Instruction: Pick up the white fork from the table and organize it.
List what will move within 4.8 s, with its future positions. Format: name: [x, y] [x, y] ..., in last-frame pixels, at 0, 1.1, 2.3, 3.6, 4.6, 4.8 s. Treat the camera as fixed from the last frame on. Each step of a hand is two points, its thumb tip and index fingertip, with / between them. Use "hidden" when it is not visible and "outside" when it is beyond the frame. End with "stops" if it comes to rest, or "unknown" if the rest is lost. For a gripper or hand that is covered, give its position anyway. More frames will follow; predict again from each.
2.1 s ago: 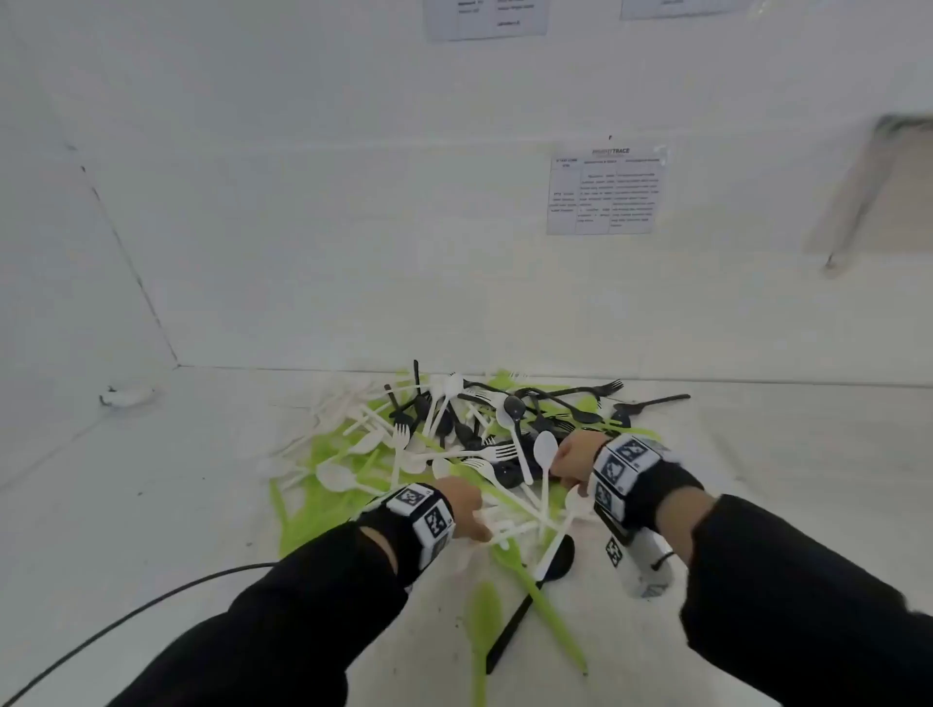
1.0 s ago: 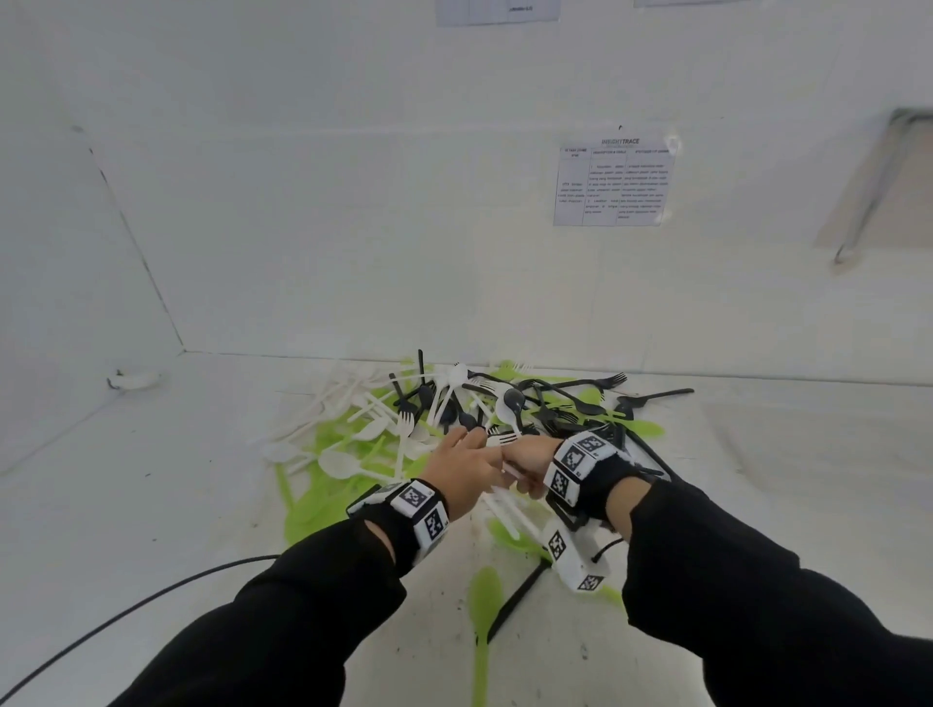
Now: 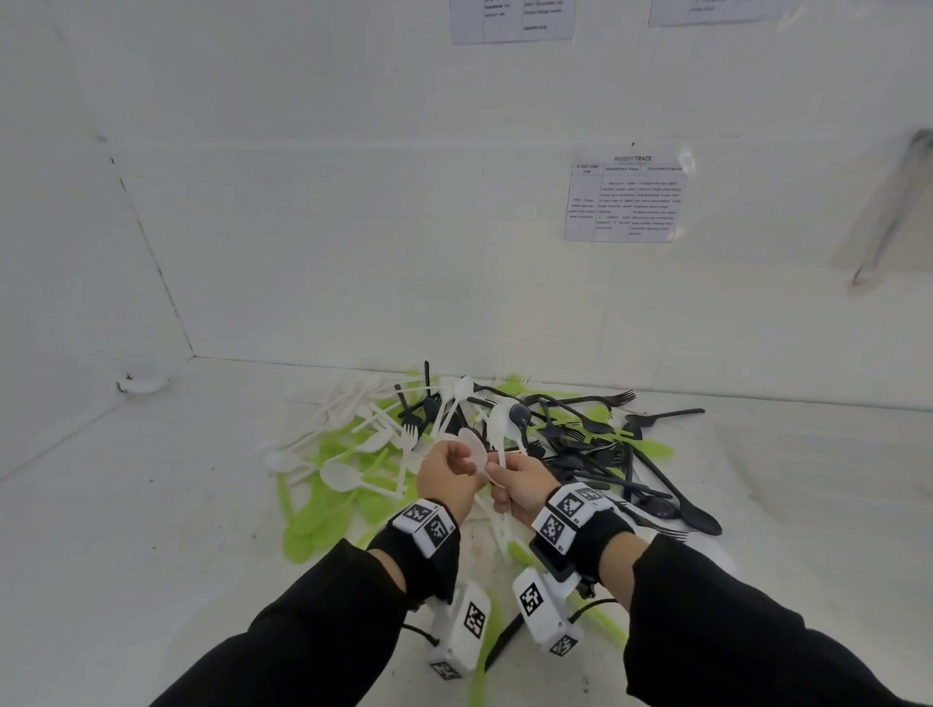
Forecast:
bunch of white plastic forks and spoons: [490, 478] [467, 462] [401, 477] [398, 477] [294, 504] [292, 506]
left hand: [485, 476]/[469, 457] [457, 452]/[468, 452] [406, 465]/[415, 468] [399, 464]/[411, 465] [293, 481]/[300, 481] [293, 490]/[299, 489]
right hand: [488, 469]/[482, 466] [475, 454]/[456, 459] [515, 455]/[530, 462] [489, 475]/[492, 462] [373, 477]/[379, 473] [370, 476]/[374, 480]

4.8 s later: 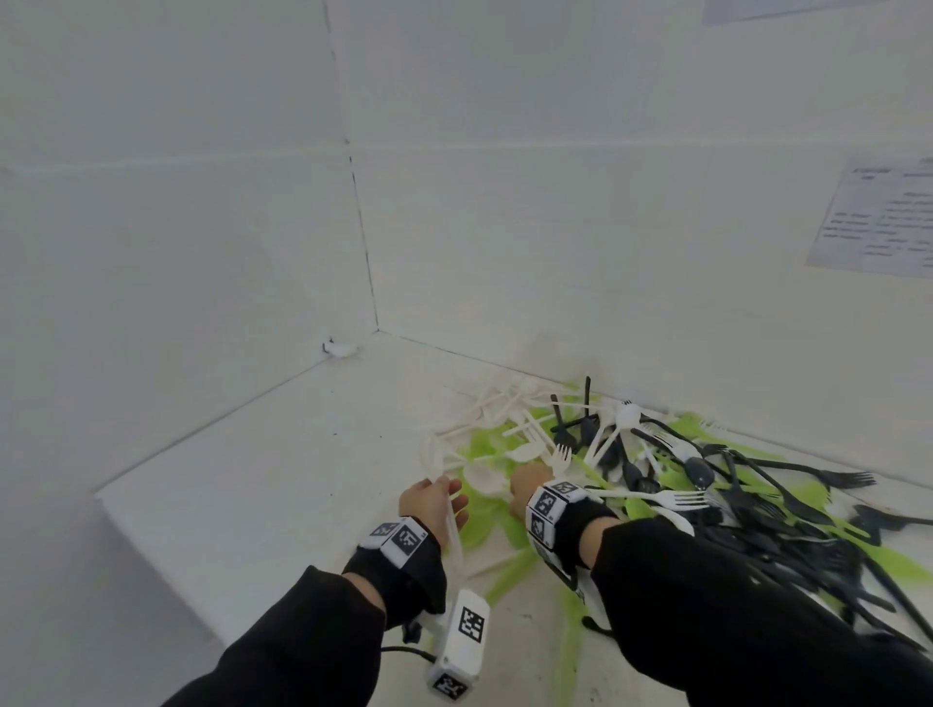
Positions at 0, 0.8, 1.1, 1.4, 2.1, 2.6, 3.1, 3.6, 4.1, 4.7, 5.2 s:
bunch of white plastic forks and spoons: [445, 499] [588, 492] [631, 518] [663, 531] [672, 536] [673, 538] [623, 516] [611, 521] [599, 525] [585, 506] [644, 526]
white plastic spoon: [490, 480] [589, 469] hidden hidden hidden hidden hidden hidden hidden hidden hidden
white plastic spoon: hidden hidden hidden hidden [776, 646] [776, 611] [728, 518] [691, 513] [647, 533] [723, 496] [691, 491]
left hand: [447, 483]/[454, 485] [582, 478]/[586, 486] [627, 498]/[628, 500] [658, 508]/[670, 521] [678, 518]/[690, 527] [681, 517]/[700, 533] [631, 502]/[649, 521] [614, 505]/[636, 523] [605, 510]/[622, 526] [592, 494]/[609, 510] [652, 516]/[670, 527]
right hand: [518, 489]/[520, 492] [586, 485]/[612, 504] [631, 501]/[636, 507] [665, 515]/[687, 526] [796, 625]/[773, 609] [752, 602]/[797, 609] [740, 521]/[748, 531] [707, 528]/[710, 528] [668, 550]/[659, 526] [751, 490]/[718, 470] [711, 456]/[694, 448]

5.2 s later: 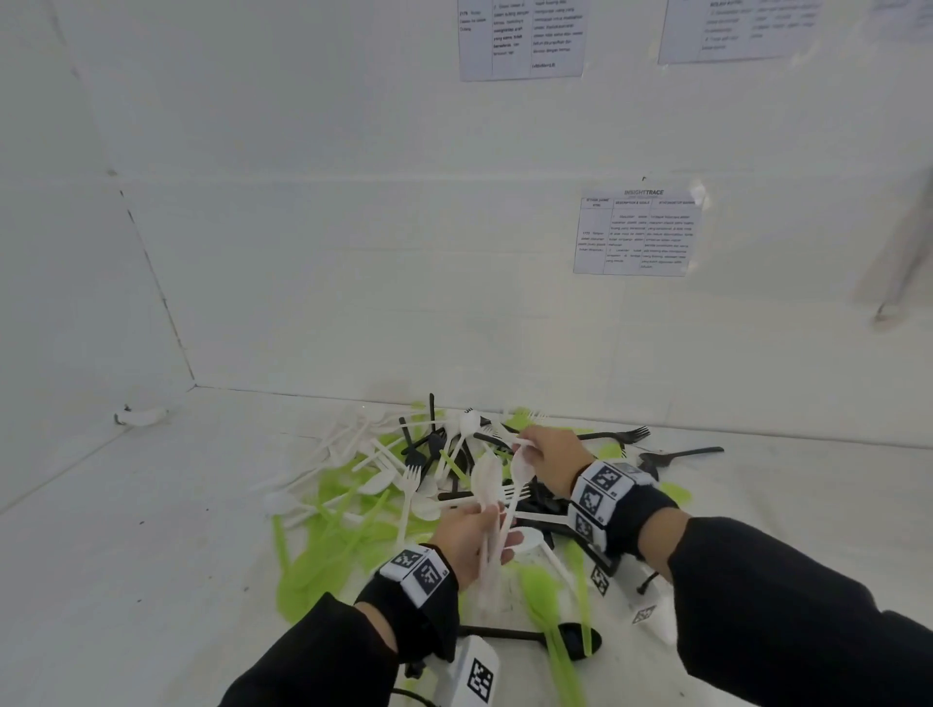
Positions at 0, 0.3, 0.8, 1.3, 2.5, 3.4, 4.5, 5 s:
bunch of white plastic forks and spoons: [487, 522] [499, 540] [490, 529] [489, 534] [420, 534] [502, 551] [502, 551] [566, 551]
white plastic spoon: [519, 478] [512, 496] hidden hidden hidden hidden hidden hidden
white plastic spoon: hidden hidden hidden hidden hidden [614, 536] [650, 465] [673, 541]
left hand: [492, 510]/[507, 516] [501, 516]/[517, 527] [495, 520]/[504, 518] [484, 525]/[498, 525] [426, 512]/[436, 519] [511, 534]/[519, 539] [509, 532]/[519, 539] [582, 541]/[588, 547]
right hand: [529, 443]/[517, 439] [520, 465]/[513, 453] [496, 504]/[494, 514] [486, 510]/[482, 517] [537, 465]/[520, 460] [634, 527]/[618, 523] [662, 493]/[659, 502] [640, 560]/[644, 558]

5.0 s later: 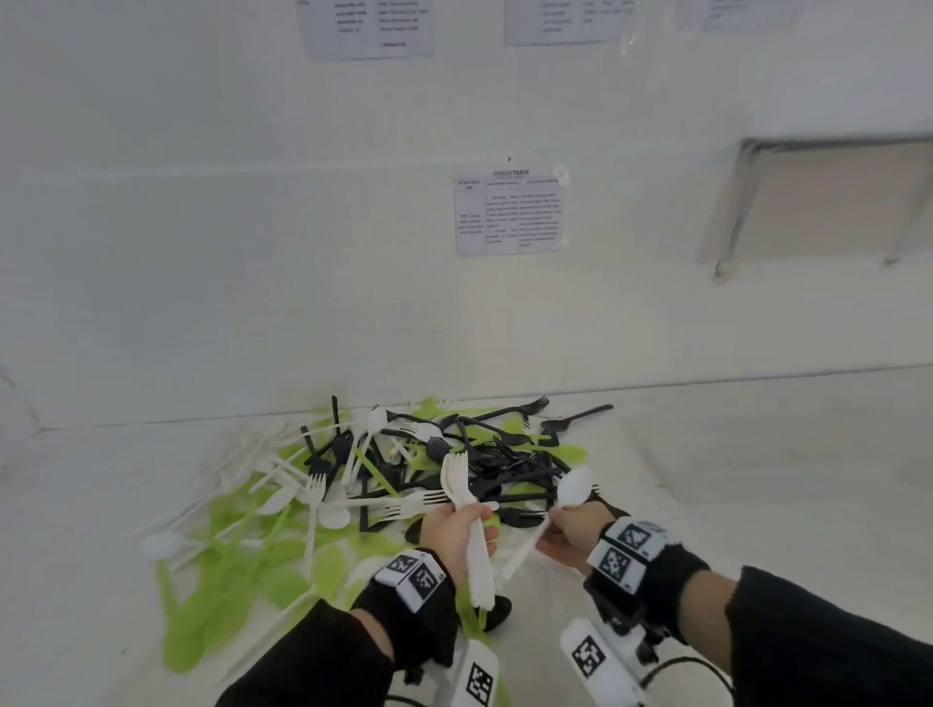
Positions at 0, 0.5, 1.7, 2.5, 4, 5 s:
bunch of white plastic forks and spoons: [471, 529] [443, 536] [460, 527] [431, 513] [424, 535] [427, 548]
white plastic spoon: [567, 499] [542, 515] [455, 483] hidden hidden hidden
left hand: [486, 517]/[490, 521] [453, 520]/[461, 523] [455, 515]/[470, 511] [440, 501]/[446, 505] [436, 523]/[444, 527] [436, 533]/[445, 535]
right hand: [542, 522]/[543, 520] [525, 536]/[529, 547] [467, 505]/[463, 503] [565, 528]/[579, 526] [536, 538]/[535, 520] [544, 524]/[532, 516]

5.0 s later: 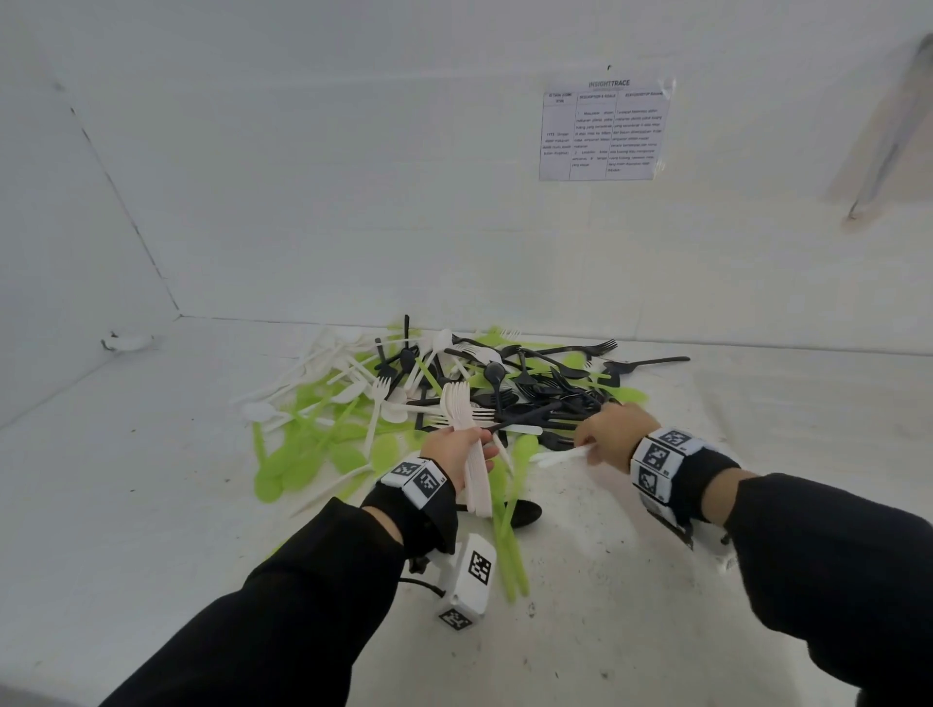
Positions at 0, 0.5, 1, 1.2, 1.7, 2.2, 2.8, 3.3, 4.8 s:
bunch of white plastic forks and spoons: [469, 448] [504, 444] [462, 434] [454, 428] [444, 422] [422, 421] [327, 436] [296, 443] [327, 424]
white plastic spoon: [563, 456] [511, 395] [453, 372] [453, 371] hidden hidden hidden hidden hidden
white plastic spoon: hidden hidden hidden hidden hidden hidden hidden [319, 375] [336, 383]
left hand: [480, 438]/[488, 439] [500, 414]/[523, 425] [459, 414]/[478, 418] [455, 416]/[463, 418] [442, 415]/[448, 412] [415, 402]/[432, 408] [328, 416]/[342, 421] [298, 426]/[308, 425] [326, 393]/[340, 398]
right hand: [587, 450]/[576, 443] [513, 434]/[508, 437] [463, 418]/[463, 410] [457, 411]/[472, 385] [443, 405]/[449, 398] [419, 405]/[422, 400] [342, 369]/[333, 372] [354, 356]/[342, 362] [340, 353]/[317, 356]

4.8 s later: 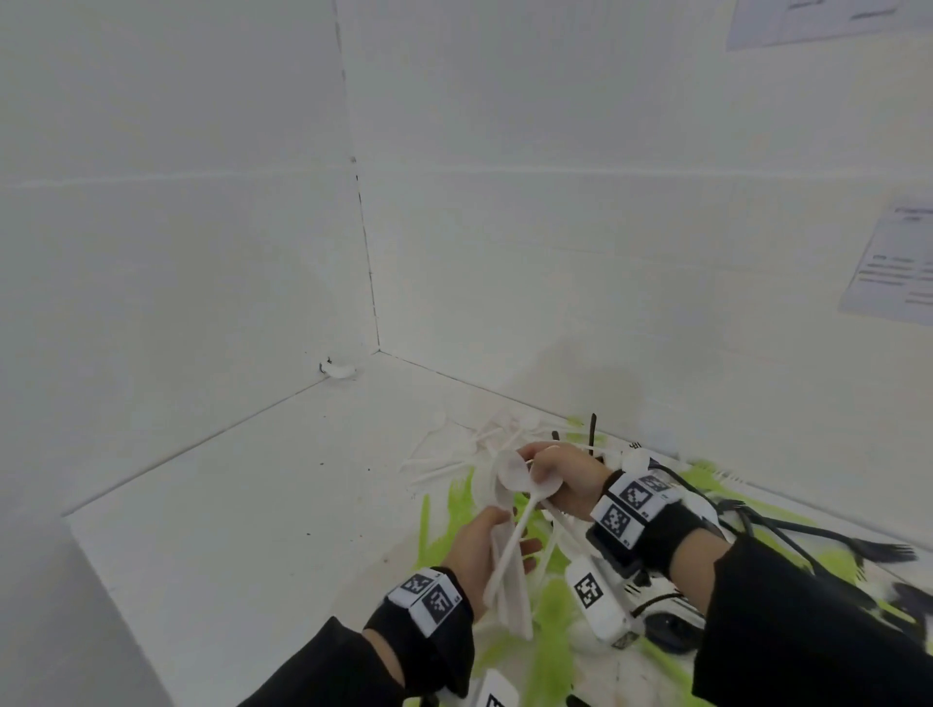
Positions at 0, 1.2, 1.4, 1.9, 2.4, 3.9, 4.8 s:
bunch of white plastic forks and spoons: [504, 554] [529, 566] [528, 567] [534, 578] [544, 591] [484, 533] [491, 554]
white plastic spoon: [528, 513] [538, 532] hidden hidden hidden hidden hidden
left hand: [510, 514]/[524, 527] [537, 545]/[548, 543] [527, 539]/[554, 554] [550, 556]/[552, 574] [561, 564]/[573, 590] [493, 512]/[498, 517] [499, 533]/[505, 540]
right hand: [540, 479]/[513, 472] [529, 509]/[532, 489] [530, 500]/[517, 490] [534, 520]/[522, 490] [520, 530]/[526, 529] [567, 480]/[553, 481] [581, 453]/[566, 441]

